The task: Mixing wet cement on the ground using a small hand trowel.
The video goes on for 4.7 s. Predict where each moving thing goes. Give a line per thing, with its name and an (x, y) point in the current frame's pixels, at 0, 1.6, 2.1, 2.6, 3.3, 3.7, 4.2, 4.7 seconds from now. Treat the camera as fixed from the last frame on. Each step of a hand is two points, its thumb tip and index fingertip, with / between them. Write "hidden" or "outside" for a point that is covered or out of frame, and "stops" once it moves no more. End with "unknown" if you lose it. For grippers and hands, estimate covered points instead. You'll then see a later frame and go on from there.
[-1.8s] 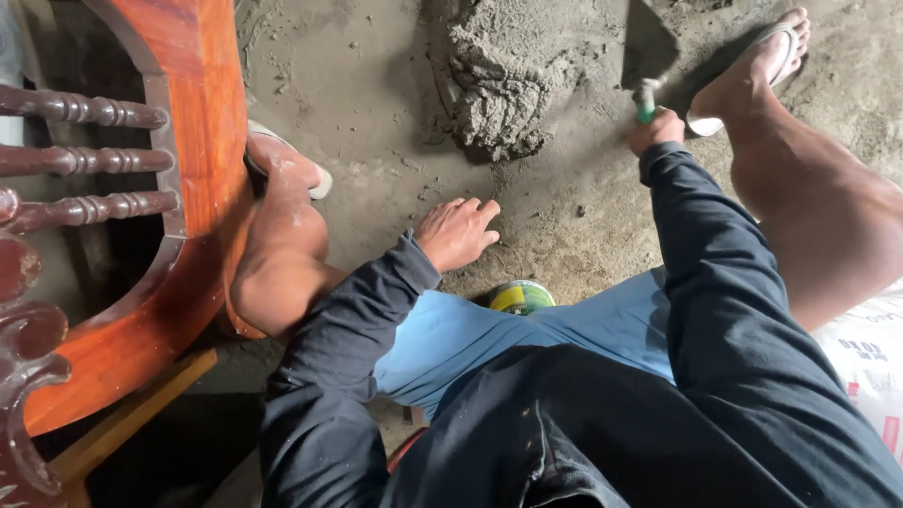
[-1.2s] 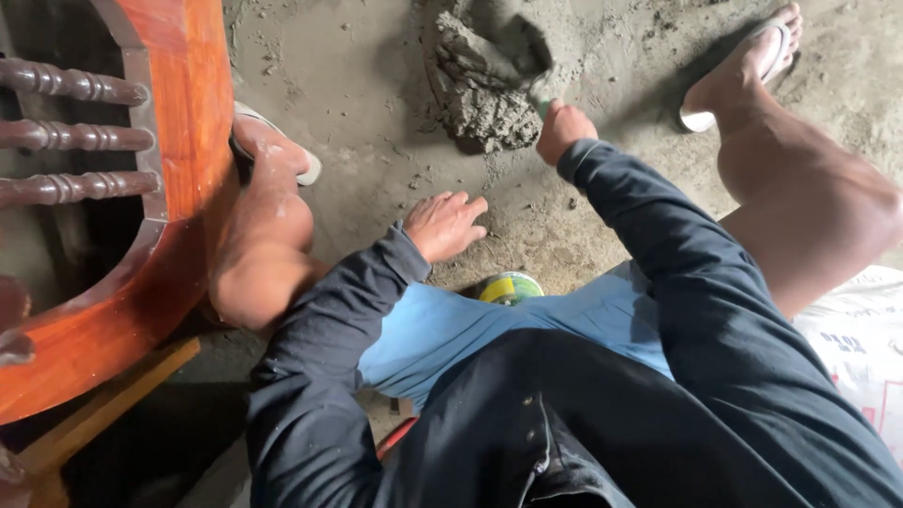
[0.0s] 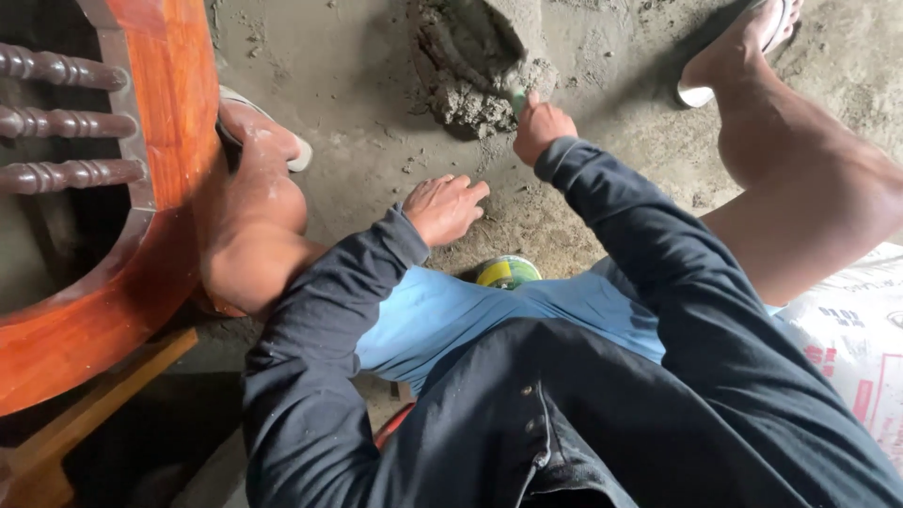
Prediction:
small hand trowel with green handle: (504, 71) (504, 83) (533, 83) (510, 115) (544, 89) (582, 86) (463, 66) (579, 80)
left hand: (478, 210)/(477, 197) (346, 102)/(332, 64) (365, 126)/(353, 87) (376, 143)/(365, 106) (388, 149)/(378, 115) (378, 162)/(370, 130) (395, 166)/(390, 135) (413, 168)/(415, 131)
right hand: (532, 125)/(527, 113) (517, 129)/(517, 133) (530, 135)/(520, 117) (513, 140)/(508, 158) (544, 131)/(543, 113) (563, 117)/(564, 125) (477, 113)/(482, 98) (566, 95)/(579, 114)

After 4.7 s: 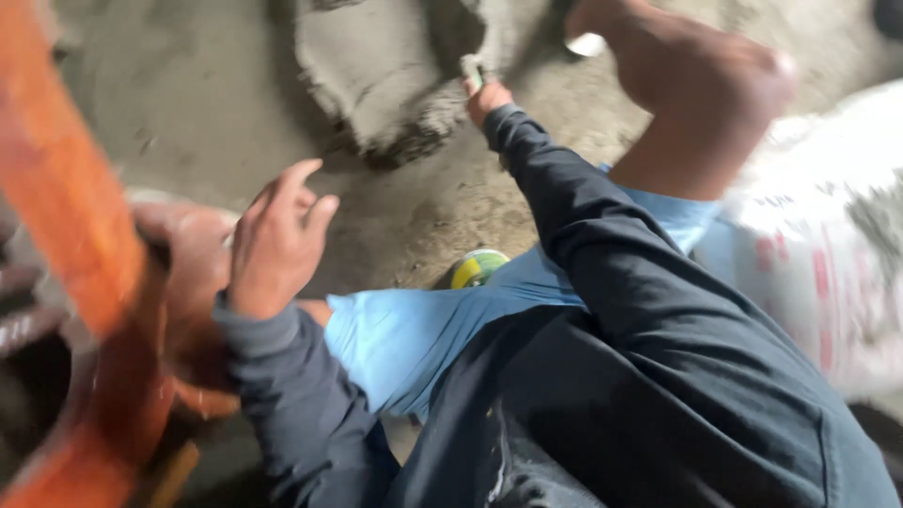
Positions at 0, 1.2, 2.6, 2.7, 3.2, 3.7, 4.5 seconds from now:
small hand trowel with green handle: (470, 59) (407, 146) (405, 131) (412, 144) (495, 44) (382, 112) (470, 74)
left hand: (327, 201)/(316, 164) (362, 135)/(357, 106) (320, 188)/(315, 163) (323, 184)/(319, 159) (326, 185)/(318, 158) (332, 177)/(326, 150) (323, 175)/(315, 150)
right hand: (463, 78)/(483, 91) (430, 175)/(446, 180) (440, 130)/(451, 159) (446, 133)/(460, 162) (507, 47)/(505, 74) (406, 124)/(418, 138) (495, 99)/(479, 85)

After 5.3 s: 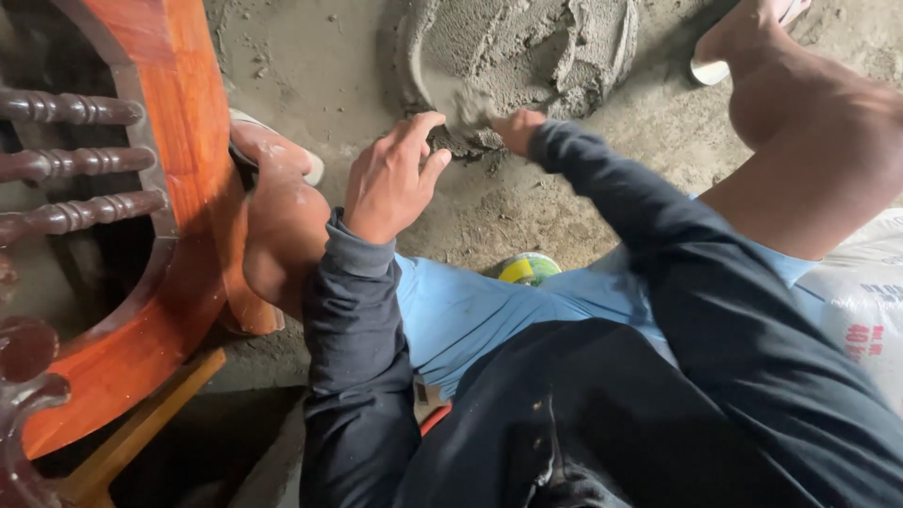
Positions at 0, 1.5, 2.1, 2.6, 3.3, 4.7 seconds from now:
small hand trowel with green handle: (473, 110) hidden (607, 88) (535, 165) (533, 96) (514, 103)
left hand: (443, 152)/(442, 120) (447, 164)/(446, 135) (443, 164)/(437, 128) (442, 167)/(437, 133) (438, 164)/(433, 133) (421, 176)/(418, 143)
right hand: (505, 136)/(504, 120) (628, 56)/(651, 54) (628, 104)/(621, 135) (553, 169)/(542, 208) (572, 121)/(567, 114) (543, 120)/(536, 133)

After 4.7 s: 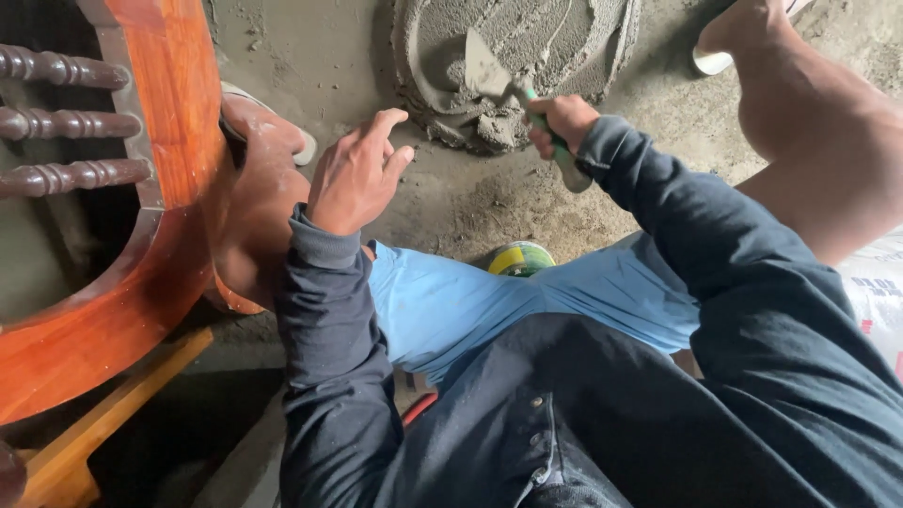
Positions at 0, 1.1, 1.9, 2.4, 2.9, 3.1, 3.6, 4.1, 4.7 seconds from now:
small hand trowel with green handle: (505, 85) (430, 85) (547, 124) (644, 48) (514, 88) (601, 39) (526, 75) (613, 30) (535, 65)
right hand: (534, 103)/(527, 116) (441, 96)/(448, 126) (595, 130)/(599, 135) (649, 75)/(671, 72) (551, 94)/(573, 111) (610, 40)/(625, 55) (553, 102)/(563, 93) (633, 27)/(631, 46) (568, 88)/(565, 92)

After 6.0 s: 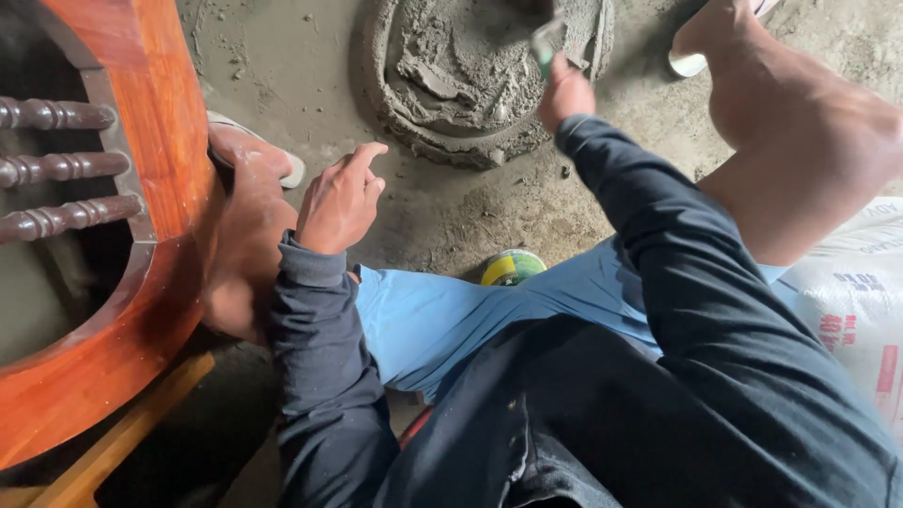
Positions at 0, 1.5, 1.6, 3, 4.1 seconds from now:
small hand trowel with green handle: (540, 34) (561, 83) (532, 89) (611, 55) (561, 69)
left hand: (372, 181)/(382, 149) (375, 186)/(382, 156) (381, 185)/(388, 155) (373, 174)/(379, 142) (391, 141)/(398, 116)
right hand: (576, 89)/(569, 80) (561, 109)/(554, 120) (542, 133)/(536, 125) (618, 112)/(607, 110) (557, 91)/(564, 110)

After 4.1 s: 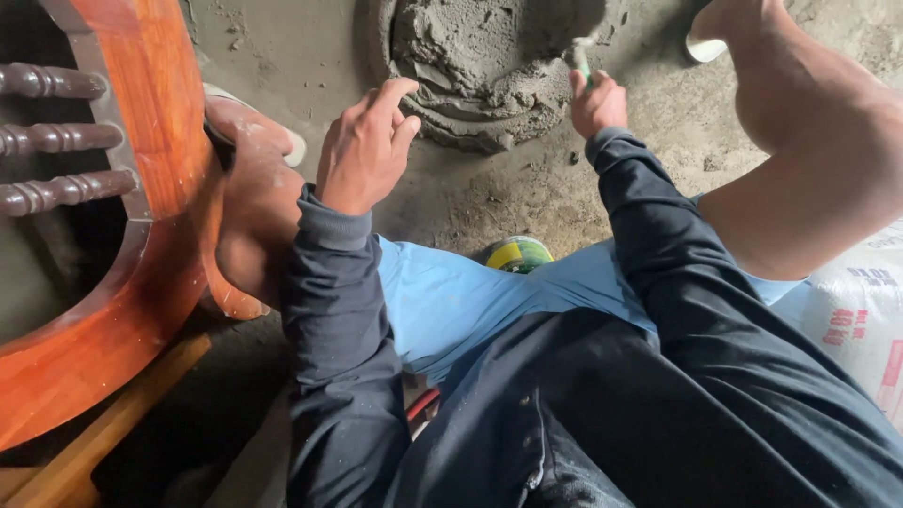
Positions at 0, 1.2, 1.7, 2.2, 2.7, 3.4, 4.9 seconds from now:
small hand trowel with green handle: (578, 45) (531, 58) (527, 53) (483, 139) (532, 87) (457, 118) (465, 54)
left hand: (408, 118)/(416, 91) (387, 126)/(395, 104) (371, 123)/(370, 95) (377, 139)/(375, 114) (383, 128)/(381, 99) (383, 131)/(380, 103) (371, 128)/(360, 92)
right hand: (573, 69)/(579, 89) (552, 123)/(553, 116) (536, 92)/(547, 103) (514, 162)/(522, 164) (512, 128)/(529, 134) (480, 150)/(490, 146) (459, 69)/(463, 79)

